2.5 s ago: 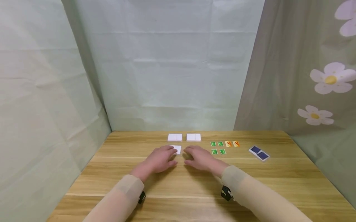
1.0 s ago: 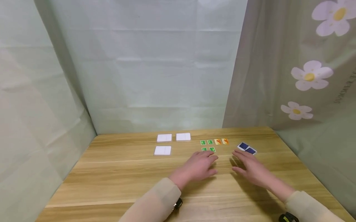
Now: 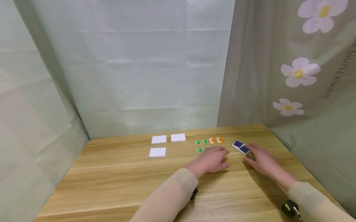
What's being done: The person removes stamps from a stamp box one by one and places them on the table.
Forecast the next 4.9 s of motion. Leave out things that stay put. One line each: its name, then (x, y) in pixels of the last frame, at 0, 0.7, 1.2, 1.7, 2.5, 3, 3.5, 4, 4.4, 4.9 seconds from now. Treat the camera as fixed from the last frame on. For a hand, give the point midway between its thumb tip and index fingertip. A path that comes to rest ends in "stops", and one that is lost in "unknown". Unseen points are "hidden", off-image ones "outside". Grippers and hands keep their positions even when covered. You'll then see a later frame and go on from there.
stamp box with blue stamps: (241, 147) (242, 147) (241, 149) (236, 158) (220, 164) (208, 167) (198, 169) (195, 170) stops
clear plastic lid: (241, 147) (242, 147) (241, 149) (236, 157) (220, 164) (208, 166) (198, 168) (195, 169) stops
left hand: (224, 159) (229, 156) (230, 157) (225, 160) (209, 170) (197, 174) (187, 177) (183, 175) (185, 173) (187, 173)
right hand: (239, 153) (238, 149) (238, 152) (232, 161) (217, 166) (205, 167) (196, 169) (193, 169) stops

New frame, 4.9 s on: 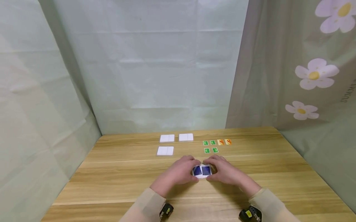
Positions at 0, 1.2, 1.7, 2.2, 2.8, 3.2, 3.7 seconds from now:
clear plastic lid: (202, 170) (201, 169) (196, 162) (192, 155) stops
left hand: (194, 173) (193, 171) (185, 163) (184, 155) (184, 155) (185, 155) (187, 164)

